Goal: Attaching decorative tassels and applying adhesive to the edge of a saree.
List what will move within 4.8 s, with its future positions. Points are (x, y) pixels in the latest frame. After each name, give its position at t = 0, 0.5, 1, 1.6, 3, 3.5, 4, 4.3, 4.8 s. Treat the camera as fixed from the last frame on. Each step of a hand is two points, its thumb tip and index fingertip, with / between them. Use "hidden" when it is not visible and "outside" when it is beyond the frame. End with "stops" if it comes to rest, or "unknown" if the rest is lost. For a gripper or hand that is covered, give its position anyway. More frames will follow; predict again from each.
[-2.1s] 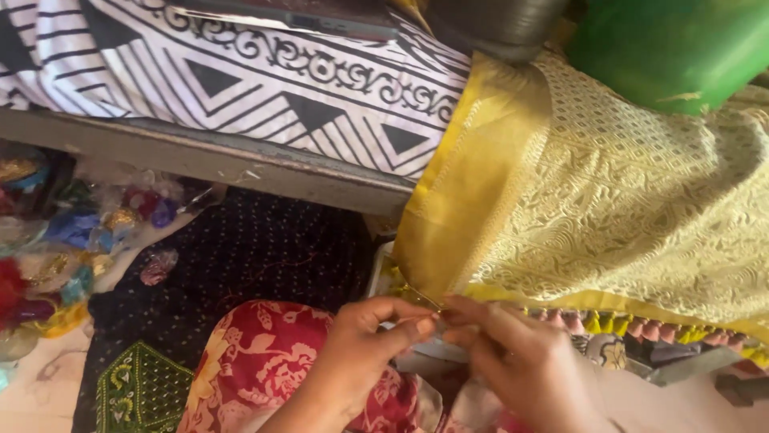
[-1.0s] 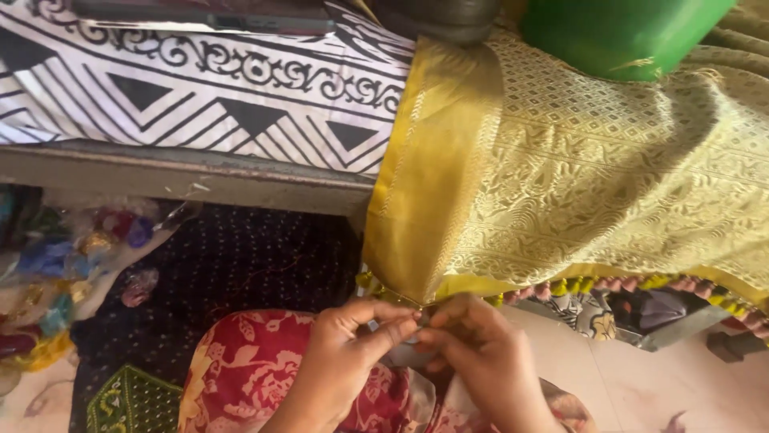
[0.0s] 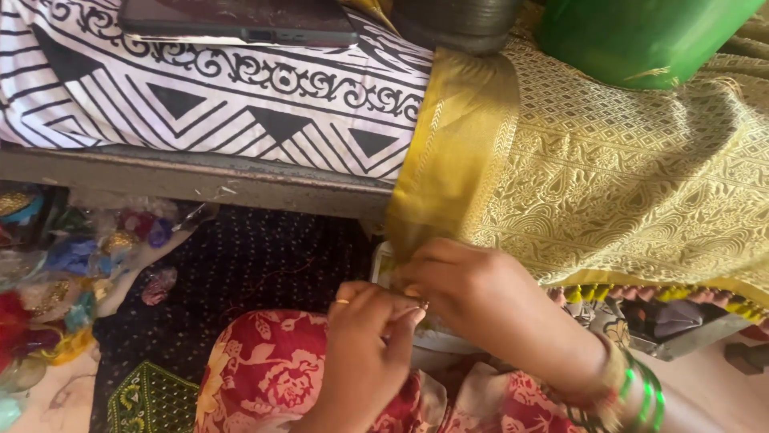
gold brocade saree with tassels: (574, 183) (561, 183) (561, 183) (561, 181) (564, 177) (571, 181) (555, 176) (559, 178) (558, 182)
left hand: (412, 317)/(417, 310) (417, 320)/(420, 312) (425, 324)/(419, 315) (430, 326)/(421, 323) (437, 329)/(438, 322) (431, 332)/(435, 325) (434, 335)/(433, 333) (432, 335)/(430, 333) (435, 342)/(434, 334)
right hand: (434, 297)/(410, 282) (469, 341)/(469, 314) (442, 317)/(433, 316) (443, 317)/(434, 317) (471, 319)/(460, 300) (452, 332)/(445, 314) (451, 337)/(449, 318) (469, 329)/(469, 312) (459, 303)/(467, 294)

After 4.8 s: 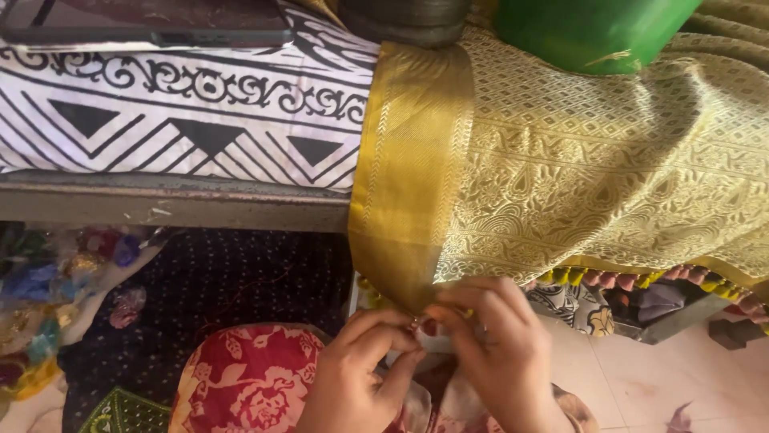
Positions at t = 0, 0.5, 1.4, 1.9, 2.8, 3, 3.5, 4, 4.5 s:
left hand: (415, 355)/(413, 347) (426, 362)/(423, 343) (391, 321)/(391, 322) (417, 344)/(416, 338) (401, 338)/(391, 333) (411, 341)/(400, 332) (403, 342)/(398, 337) (418, 349)/(412, 342) (431, 359)/(426, 349)
right hand: (437, 312)/(445, 302) (434, 341)/(427, 330) (452, 345)/(423, 326) (437, 358)/(430, 343) (425, 341)/(412, 316) (433, 334)/(419, 314) (424, 343)/(413, 322) (442, 340)/(434, 324) (444, 356)/(446, 338)

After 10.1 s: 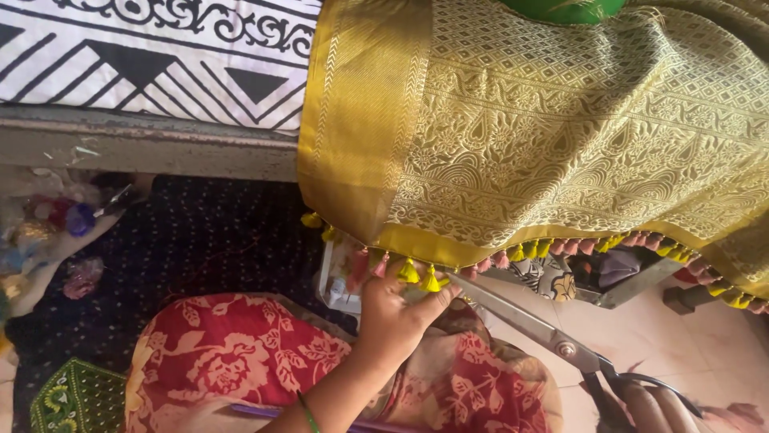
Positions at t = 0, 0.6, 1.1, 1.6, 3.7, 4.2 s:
gold brocade saree with tassels: (493, 130) (502, 124) (518, 126) (541, 132) (486, 138) (485, 145)
large black-handled scissors: hidden (564, 355) (527, 333) (475, 304) hidden hidden
pink thread bundle: (358, 267) (358, 267) (352, 277) (345, 302) (441, 336) (468, 299)
left hand: (454, 287)/(446, 274) (364, 283)/(353, 291) (378, 243)/(389, 249) (381, 270)/(392, 272) (439, 314)/(454, 324) (388, 274)/(377, 251)

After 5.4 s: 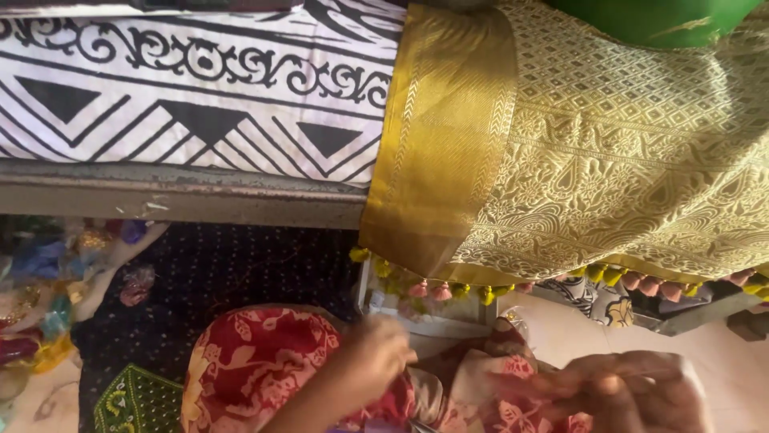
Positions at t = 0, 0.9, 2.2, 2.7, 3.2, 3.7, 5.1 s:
gold brocade saree with tassels: (562, 162) (571, 155) (574, 163) (578, 161) (578, 162) (576, 162) (571, 159)
pink thread bundle: (517, 387) (473, 400) hidden hidden hidden hidden hidden
left hand: (414, 362)/(398, 362) (404, 297)/(410, 302) (425, 352)/(429, 342) (424, 356)/(433, 346) (425, 356)/(434, 349) stops
right hand: (604, 372)/(608, 366) (499, 377)/(497, 370) (472, 337)/(452, 321) (473, 340)/(453, 319) (473, 342)/(451, 321) (471, 340)/(450, 322) (476, 345)/(453, 317)

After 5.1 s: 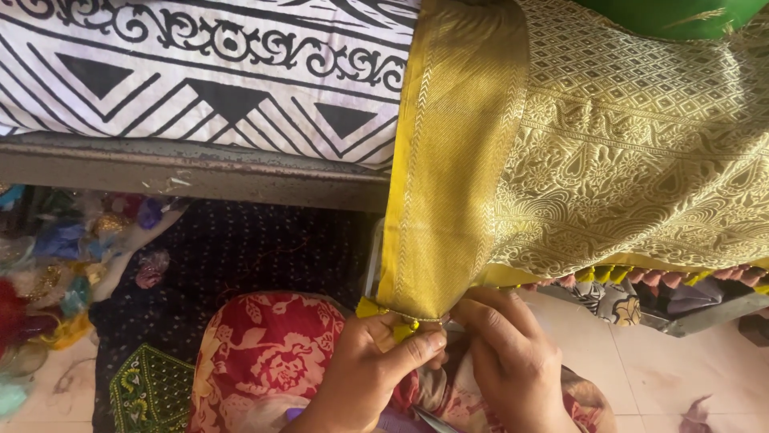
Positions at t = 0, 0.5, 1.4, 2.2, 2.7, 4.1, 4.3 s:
pink thread bundle: hidden hidden hidden hidden (459, 335) (483, 308) (477, 345)
left hand: (434, 341)/(443, 338) (435, 344)/(437, 320) (433, 307)/(430, 308) (454, 328)/(466, 333) (450, 303)/(462, 323) (427, 331)/(439, 331) (432, 345)/(446, 334)
right hand: (482, 332)/(460, 304) (458, 354)/(441, 320) (475, 319)/(467, 305) (476, 327)/(475, 313) (495, 314)/(512, 323) (594, 287)/(597, 287) (602, 365)/(606, 355)

